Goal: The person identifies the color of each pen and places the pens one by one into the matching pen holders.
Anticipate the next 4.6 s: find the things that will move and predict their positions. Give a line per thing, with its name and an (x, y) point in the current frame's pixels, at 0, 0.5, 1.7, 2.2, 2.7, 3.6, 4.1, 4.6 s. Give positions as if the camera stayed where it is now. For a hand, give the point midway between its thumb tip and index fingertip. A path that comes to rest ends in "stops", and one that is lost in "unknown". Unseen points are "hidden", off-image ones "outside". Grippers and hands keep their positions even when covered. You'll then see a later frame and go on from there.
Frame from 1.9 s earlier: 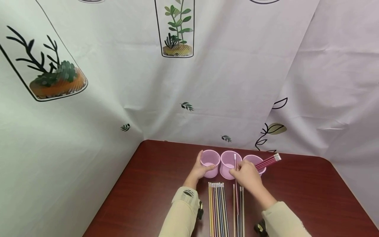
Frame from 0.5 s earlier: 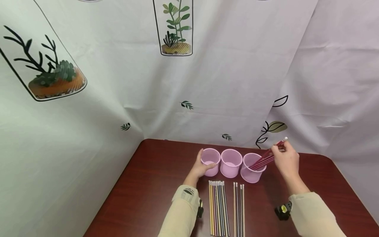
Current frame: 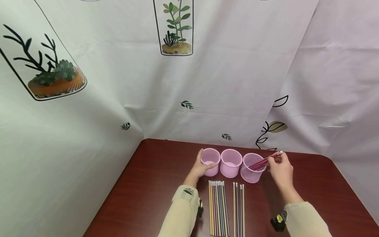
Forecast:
red pencil: (214, 208) (214, 208) (214, 208) (214, 208) (214, 208) (216, 209) (217, 207) (222, 191)
right hand: (273, 158) (274, 163) (263, 164) (216, 200) (212, 202) (216, 203) (216, 201) (222, 187)

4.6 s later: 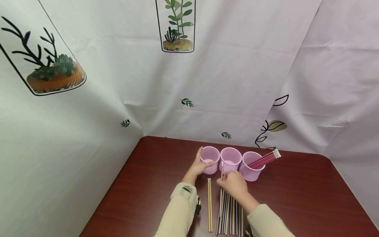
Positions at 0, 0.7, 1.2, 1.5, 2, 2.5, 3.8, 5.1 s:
red pencil: (221, 189) (237, 162) (262, 148) (273, 151) (275, 162) (272, 159) (277, 151) (277, 151)
yellow pencil: (242, 214) (242, 214) (242, 214) (242, 214) (242, 214) (242, 214) (242, 214) (254, 196)
right hand: (221, 185) (236, 158) (264, 143) (277, 147) (274, 162) (270, 164) (244, 196) (247, 189)

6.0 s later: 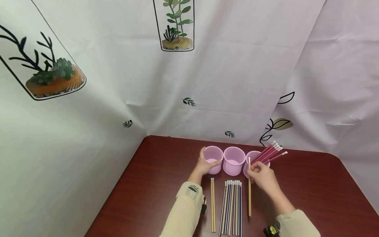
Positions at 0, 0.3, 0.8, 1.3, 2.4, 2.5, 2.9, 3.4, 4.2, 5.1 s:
yellow pencil: (250, 187) (250, 180) (250, 161) (249, 144) (241, 155) stops
right hand: (249, 172) (250, 166) (253, 148) (255, 137) (246, 154) (247, 155) (250, 155) (236, 167) (239, 195) (234, 195)

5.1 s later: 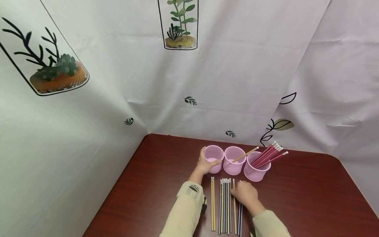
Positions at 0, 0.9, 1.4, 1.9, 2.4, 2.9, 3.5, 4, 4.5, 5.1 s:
yellow pencil: (235, 207) (237, 193) (242, 172) (249, 145) (248, 153) (245, 155) stops
right hand: (234, 195) (235, 179) (241, 160) (253, 140) (251, 151) (248, 156) (250, 156) (231, 183) (230, 195) (227, 196)

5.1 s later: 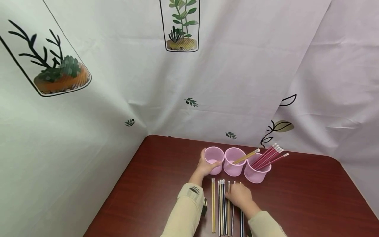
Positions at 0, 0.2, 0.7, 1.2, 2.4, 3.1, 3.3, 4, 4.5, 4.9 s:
yellow pencil: (229, 208) (229, 208) (229, 208) (231, 196) (242, 156) (248, 149) (247, 153) (245, 158) stops
right hand: (228, 198) (228, 198) (228, 198) (230, 185) (242, 146) (253, 143) (253, 149) (249, 158) (250, 160) (229, 177)

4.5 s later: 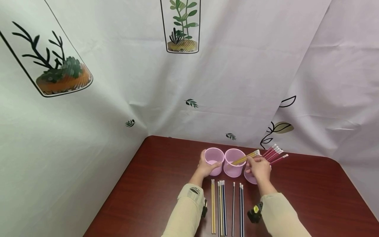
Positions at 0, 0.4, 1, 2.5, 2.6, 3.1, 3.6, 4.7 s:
yellow pencil: (221, 208) (221, 208) (221, 208) (223, 199) (223, 196) (228, 181) (235, 163) (249, 152)
right hand: (250, 161) (229, 178) (221, 200) (222, 192) (223, 189) (227, 175) (233, 160) (255, 148)

